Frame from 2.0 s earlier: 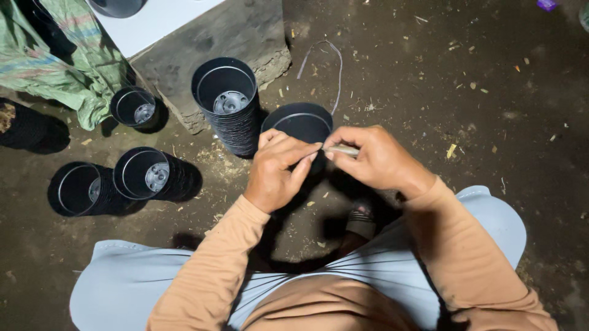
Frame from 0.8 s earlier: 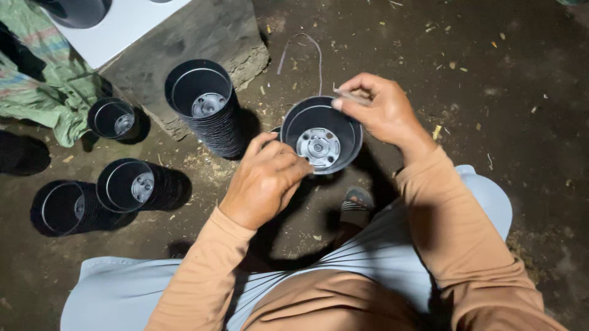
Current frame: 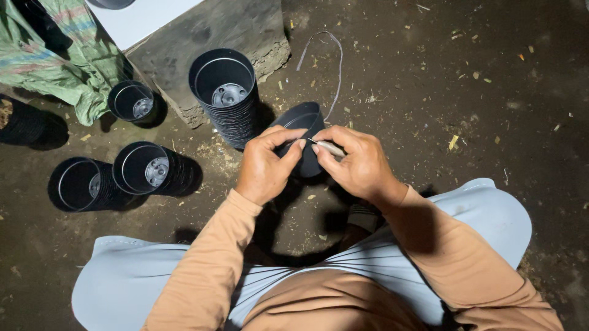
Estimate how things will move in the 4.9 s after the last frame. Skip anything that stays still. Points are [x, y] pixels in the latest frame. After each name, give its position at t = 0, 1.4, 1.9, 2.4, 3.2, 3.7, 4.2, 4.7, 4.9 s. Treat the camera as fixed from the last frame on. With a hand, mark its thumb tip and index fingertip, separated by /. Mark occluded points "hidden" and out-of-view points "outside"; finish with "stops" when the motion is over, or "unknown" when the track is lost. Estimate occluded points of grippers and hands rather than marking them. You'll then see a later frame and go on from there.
small pointed hand tool: [329, 147] [351, 118] [370, 114] [341, 135] [323, 150] [327, 151] [345, 141] [345, 133] [345, 135]
black plastic plant pot: [299, 139] [311, 137] [348, 153] [296, 139] [290, 139] [289, 132] [206, 38] [220, 78] [220, 78]
left hand: [302, 145]/[305, 134] [337, 176]/[345, 154] [327, 196]/[337, 188] [295, 141]/[297, 131] [299, 148]/[304, 136] [304, 156]/[310, 141] [234, 95]/[240, 70] [307, 175]/[305, 165] [299, 173]/[301, 173]
right hand: [317, 148]/[316, 137] [338, 123]/[339, 119] [358, 126]/[359, 121] [331, 135]/[330, 126] [313, 152]/[315, 143] [316, 154]/[317, 145] [332, 145]/[331, 136] [333, 136]/[336, 129] [333, 137]/[336, 129]

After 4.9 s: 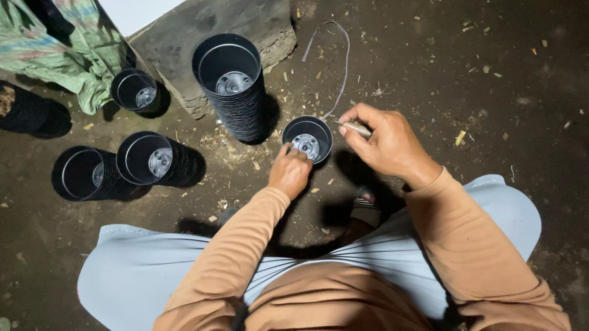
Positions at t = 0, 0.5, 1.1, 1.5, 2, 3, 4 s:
small pointed hand tool: [355, 128] [352, 127] [344, 136] [341, 138] [338, 138] [383, 104] [334, 143]
black plastic plant pot: [306, 141] [302, 126] [313, 136] [314, 138] [301, 128] [373, 144] [308, 145]
left hand: [305, 167]/[306, 166] [311, 137]/[313, 128] [313, 137]/[316, 122] [315, 139]/[318, 126] [311, 143]/[316, 132] [335, 186]/[343, 174] [305, 135]/[307, 130]
right hand: [343, 130]/[346, 122] [341, 127]/[340, 118] [332, 135]/[332, 126] [331, 141]/[332, 131] [327, 143]/[327, 134] [372, 119]/[376, 112] [323, 145]/[321, 133]

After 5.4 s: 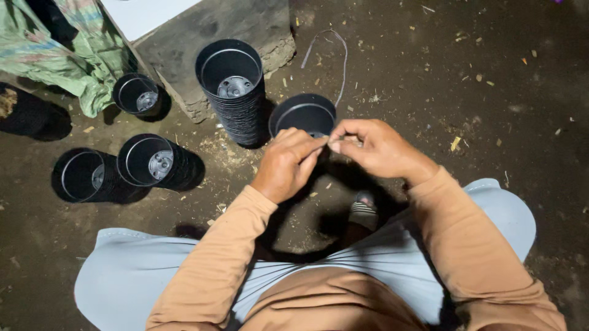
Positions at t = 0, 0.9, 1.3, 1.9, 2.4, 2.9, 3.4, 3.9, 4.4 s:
small pointed hand tool: [346, 140] [360, 114] [376, 111] [360, 124] [337, 143] [335, 146] [343, 143] [360, 138] [357, 130]
black plastic plant pot: [303, 123] [320, 132] [353, 147] [311, 129] [307, 137] [298, 134] [299, 119] [210, 16] [228, 67]
left hand: [316, 153]/[323, 140] [350, 178]/[355, 154] [335, 183]/[342, 170] [307, 142]/[311, 131] [308, 142]/[312, 130] [310, 146]/[315, 134] [314, 149]/[322, 136] [243, 79]/[247, 57] [308, 164]/[308, 157]
right hand: [334, 148]/[334, 147] [351, 121]/[353, 118] [369, 121]/[368, 115] [349, 124]/[347, 112] [326, 145]/[326, 134] [324, 148]/[325, 139] [331, 148]/[329, 140] [347, 144]/[346, 136] [346, 134]/[348, 126]

